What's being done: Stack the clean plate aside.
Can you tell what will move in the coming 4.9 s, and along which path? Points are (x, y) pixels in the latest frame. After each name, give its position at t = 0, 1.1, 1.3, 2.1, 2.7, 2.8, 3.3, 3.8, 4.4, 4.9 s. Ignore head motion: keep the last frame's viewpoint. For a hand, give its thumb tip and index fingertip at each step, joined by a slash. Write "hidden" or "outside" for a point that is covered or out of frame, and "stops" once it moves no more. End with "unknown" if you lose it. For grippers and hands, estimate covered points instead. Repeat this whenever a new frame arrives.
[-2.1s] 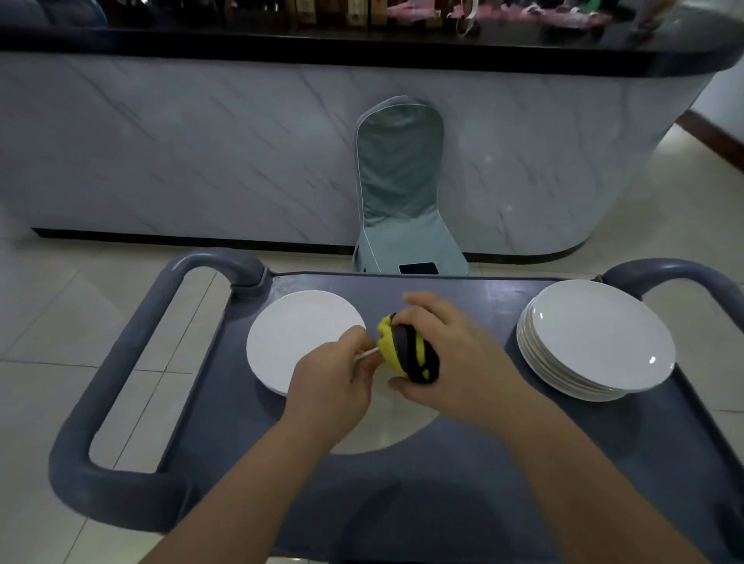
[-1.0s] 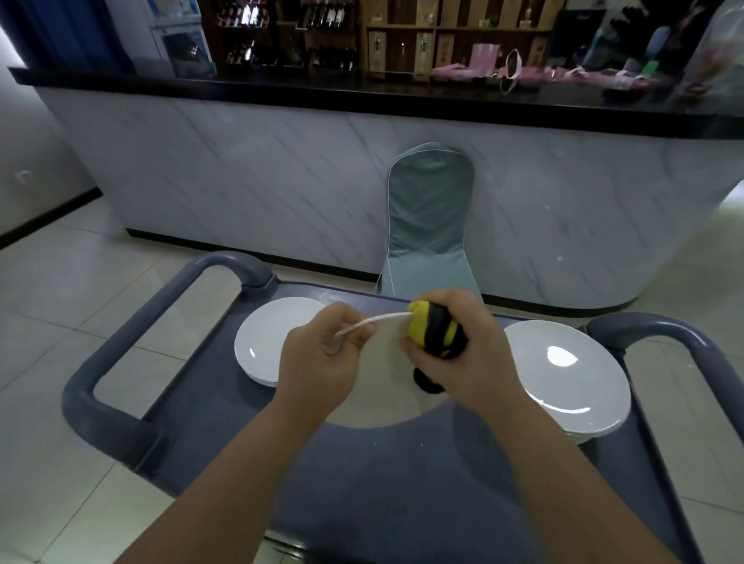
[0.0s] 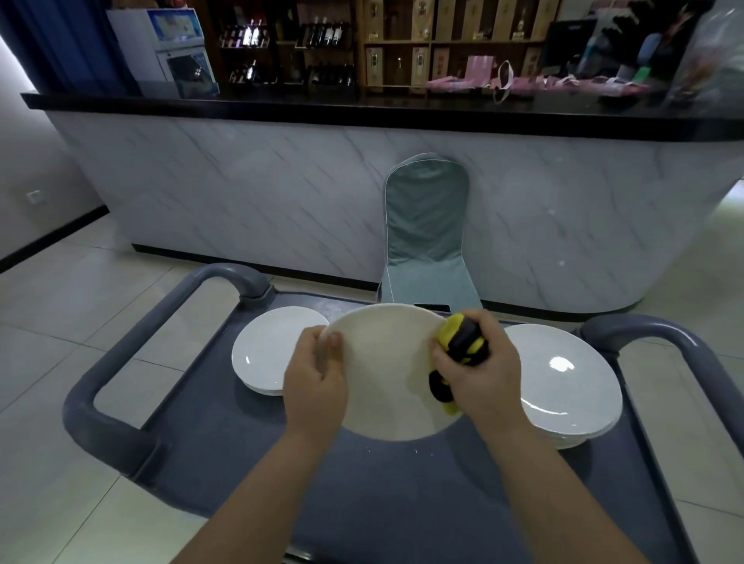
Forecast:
yellow and black cloth: (460, 347) (432, 376) (453, 344) (476, 338) (463, 340) (479, 323) (485, 369) (478, 403) (421, 369) (443, 343)
white round plate: (392, 372) (397, 410) (413, 381) (423, 370) (427, 374) (428, 360) (438, 377) (406, 355) (398, 356) (394, 348)
left hand: (335, 330)/(342, 340) (403, 361)/(401, 357) (412, 325)/(409, 323) (412, 314)/(409, 313) (429, 322)/(421, 321) (405, 298)/(403, 299) (370, 372)/(380, 379) (376, 377)/(380, 361) (361, 390)/(361, 362) (371, 385)/(366, 362)
right hand: (428, 344)/(448, 325) (411, 384)/(421, 352) (420, 352)/(435, 314) (441, 345)/(459, 310) (431, 349)/(447, 310) (441, 334)/(462, 298) (467, 375)/(478, 346) (450, 404)/(459, 371) (410, 393)/(408, 335) (429, 353)/(437, 311)

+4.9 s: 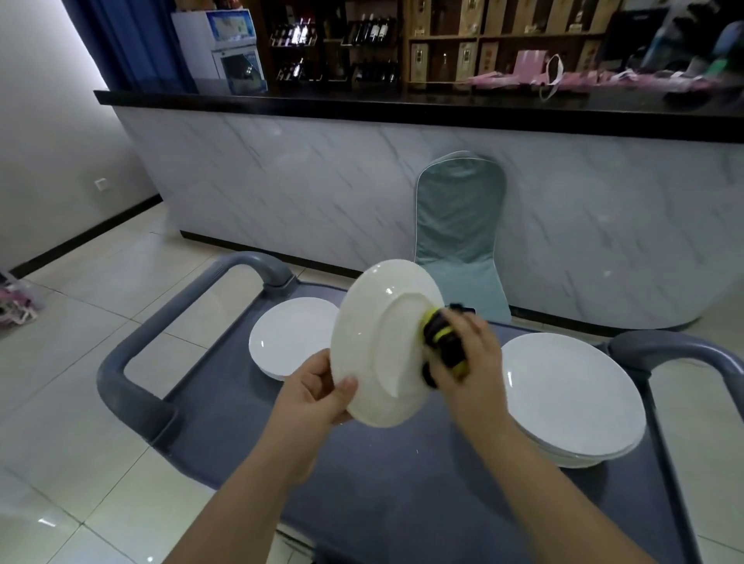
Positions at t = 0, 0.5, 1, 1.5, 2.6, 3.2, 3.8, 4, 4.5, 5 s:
yellow and black cloth: (444, 343) (480, 337) (395, 307) (450, 350) (428, 387) (424, 341) (518, 364) (508, 321) (527, 327) (562, 421)
white round plate: (388, 343) (398, 376) (387, 407) (382, 401) (408, 336) (426, 319) (447, 351) (459, 377) (439, 343) (471, 333)
left hand: (362, 377)/(360, 355) (357, 400)/(362, 379) (349, 422)/(355, 397) (323, 420)/(333, 394) (379, 359)/(382, 340) (385, 337)/(387, 322) (406, 371)/(407, 358) (431, 384)/(433, 372) (387, 344)/(391, 327) (424, 325)/(426, 318)
right hand: (429, 352)/(440, 310) (463, 334)/(477, 302) (378, 324)/(383, 277) (434, 345)/(432, 317) (416, 408)/(417, 358) (415, 365)/(410, 317) (500, 376)/(505, 335) (494, 329)/(500, 290) (515, 318)/(516, 294) (542, 415)/(564, 386)

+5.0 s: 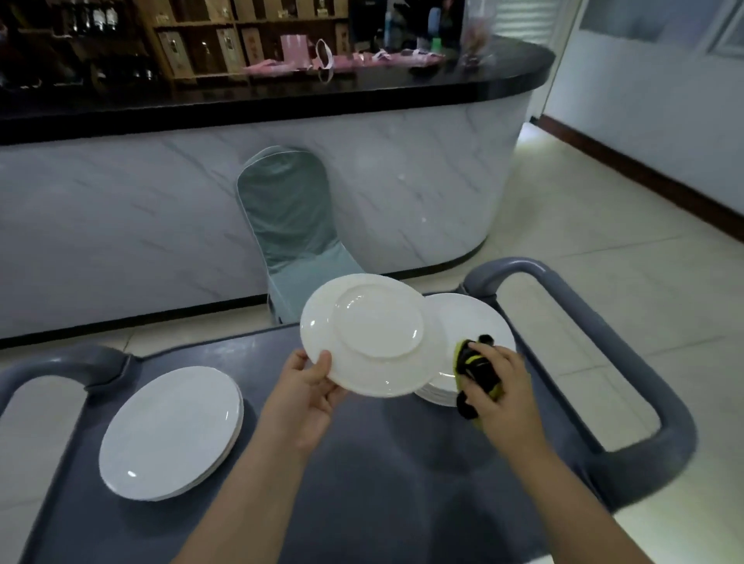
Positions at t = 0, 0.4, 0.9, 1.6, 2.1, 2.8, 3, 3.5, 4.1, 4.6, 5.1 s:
yellow and black cloth: (477, 374) (543, 396) (548, 418) (392, 399) (237, 455) (232, 479) (230, 480) (232, 484) (142, 523) (206, 497) (245, 475)
white round plate: (373, 335) (463, 309) (453, 333) (449, 342) stops
white round plate: (170, 430) (170, 430) (170, 430) (170, 430) (170, 430) (147, 459) (126, 460) (122, 423) (199, 478) (247, 454) (283, 454)
left hand: (329, 352)/(328, 343) (426, 314)/(455, 302) (429, 369)/(450, 364) (333, 381)/(338, 363) (136, 501)/(142, 519) (94, 515)/(102, 519) (67, 504)/(58, 512) (64, 422)/(64, 420) (143, 562)/(144, 492) (201, 524)/(205, 455) (229, 523)/(243, 450)
right hand: (459, 377)/(467, 345) (525, 394)/(540, 361) (530, 416)/(546, 384) (379, 412)/(387, 371) (224, 474)/(224, 432) (222, 493)/(218, 454) (220, 496)/(217, 456) (219, 502)/(217, 460) (130, 561)/(127, 499) (199, 528)/(195, 470) (237, 500)/(233, 448)

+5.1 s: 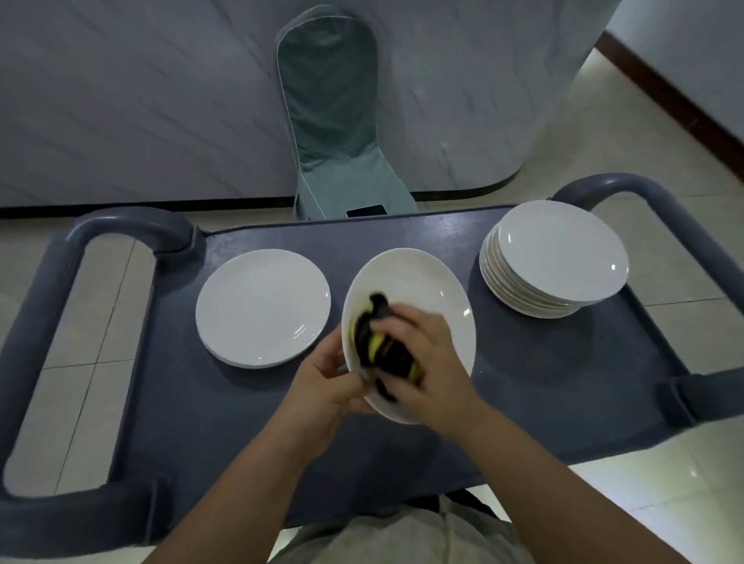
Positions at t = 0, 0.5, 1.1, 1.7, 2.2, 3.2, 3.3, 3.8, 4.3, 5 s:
yellow and black cloth: (386, 348) (386, 331) (430, 283) (488, 294) (454, 313) (471, 280) (481, 273) (468, 306) (517, 309) (525, 294)
white round plate: (409, 335) (408, 324) (389, 350) (393, 337) (398, 349) (412, 293) (413, 285) (417, 314) (412, 293) (412, 262)
left hand: (375, 389)/(378, 325) (371, 376)/(382, 320) (383, 300)/(370, 305) (373, 288)/(360, 297) (403, 306)/(392, 310) (433, 251)/(429, 256) (435, 235)/(434, 239) (407, 272)/(397, 269) (354, 219)/(360, 238) (338, 188)/(347, 220)
right hand: (376, 370)/(374, 320) (378, 357)/(376, 306) (418, 312)/(421, 242) (448, 300)/(469, 265) (432, 321)/(436, 294) (453, 273)/(461, 259) (451, 259)/(465, 246) (447, 296)/(456, 292) (482, 272)/(499, 274) (490, 251)/(511, 257)

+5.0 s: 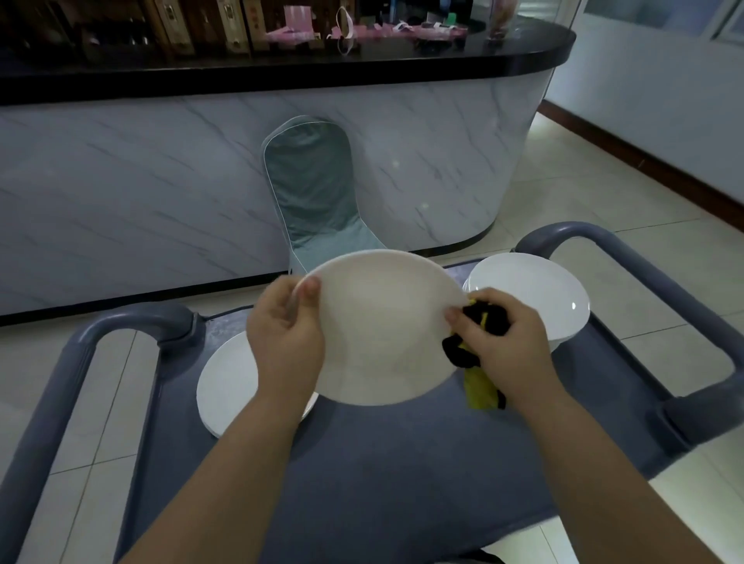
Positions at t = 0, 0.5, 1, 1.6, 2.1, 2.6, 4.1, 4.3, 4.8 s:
yellow and black cloth: (479, 343) (473, 310) (465, 335) (471, 353) (503, 372) (404, 350) (409, 285) (325, 334) (396, 366)
white round plate: (381, 327) (406, 330) (414, 352) (409, 340) (383, 335) (395, 370) (400, 374) (385, 362) (372, 336)
left hand: (310, 276)/(321, 299) (387, 272)/(383, 279) (427, 308)/(419, 312) (333, 328)/(345, 336) (363, 363)/(362, 342) (368, 406)/(368, 369) (377, 408)/(375, 362) (364, 396)/(362, 359) (371, 369)/(359, 343)
right hand: (445, 309)/(461, 313) (436, 294)/(445, 286) (439, 325)/(448, 320) (461, 332)/(466, 329) (480, 348)/(485, 331) (405, 375)/(393, 330) (410, 294)/(403, 261) (338, 354)/(312, 322) (397, 392)/(384, 356)

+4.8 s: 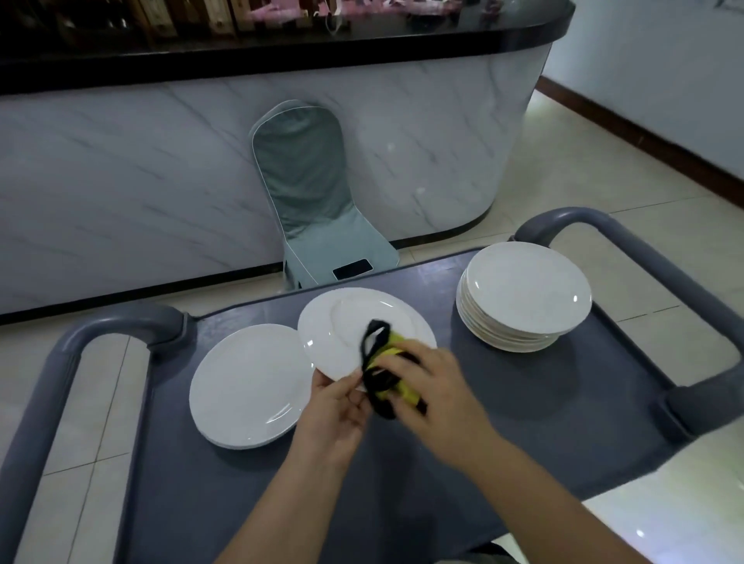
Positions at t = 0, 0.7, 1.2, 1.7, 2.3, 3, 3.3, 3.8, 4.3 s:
yellow and black cloth: (392, 369) (472, 320) (470, 326) (522, 299) (551, 278) (673, 301) (676, 306) (643, 328) (443, 319)
white round plate: (366, 337) (413, 362) (425, 362) (466, 361) (476, 298) (515, 239) (525, 248) (518, 282) (524, 283)
left hand: (366, 372)/(353, 344) (387, 410)/(380, 363) (403, 409)/(398, 366) (438, 389)/(440, 349) (460, 317)/(446, 287) (513, 251)/(513, 217) (531, 266)/(559, 239) (516, 327)/(523, 328) (382, 344)/(376, 331)
right hand: (394, 395)/(379, 359) (470, 318)/(463, 292) (469, 345)/(465, 313) (521, 309)/(515, 276) (551, 275)/(542, 249) (666, 306)/(676, 273) (673, 311)/(678, 280) (635, 331)/(646, 300) (446, 330)/(432, 305)

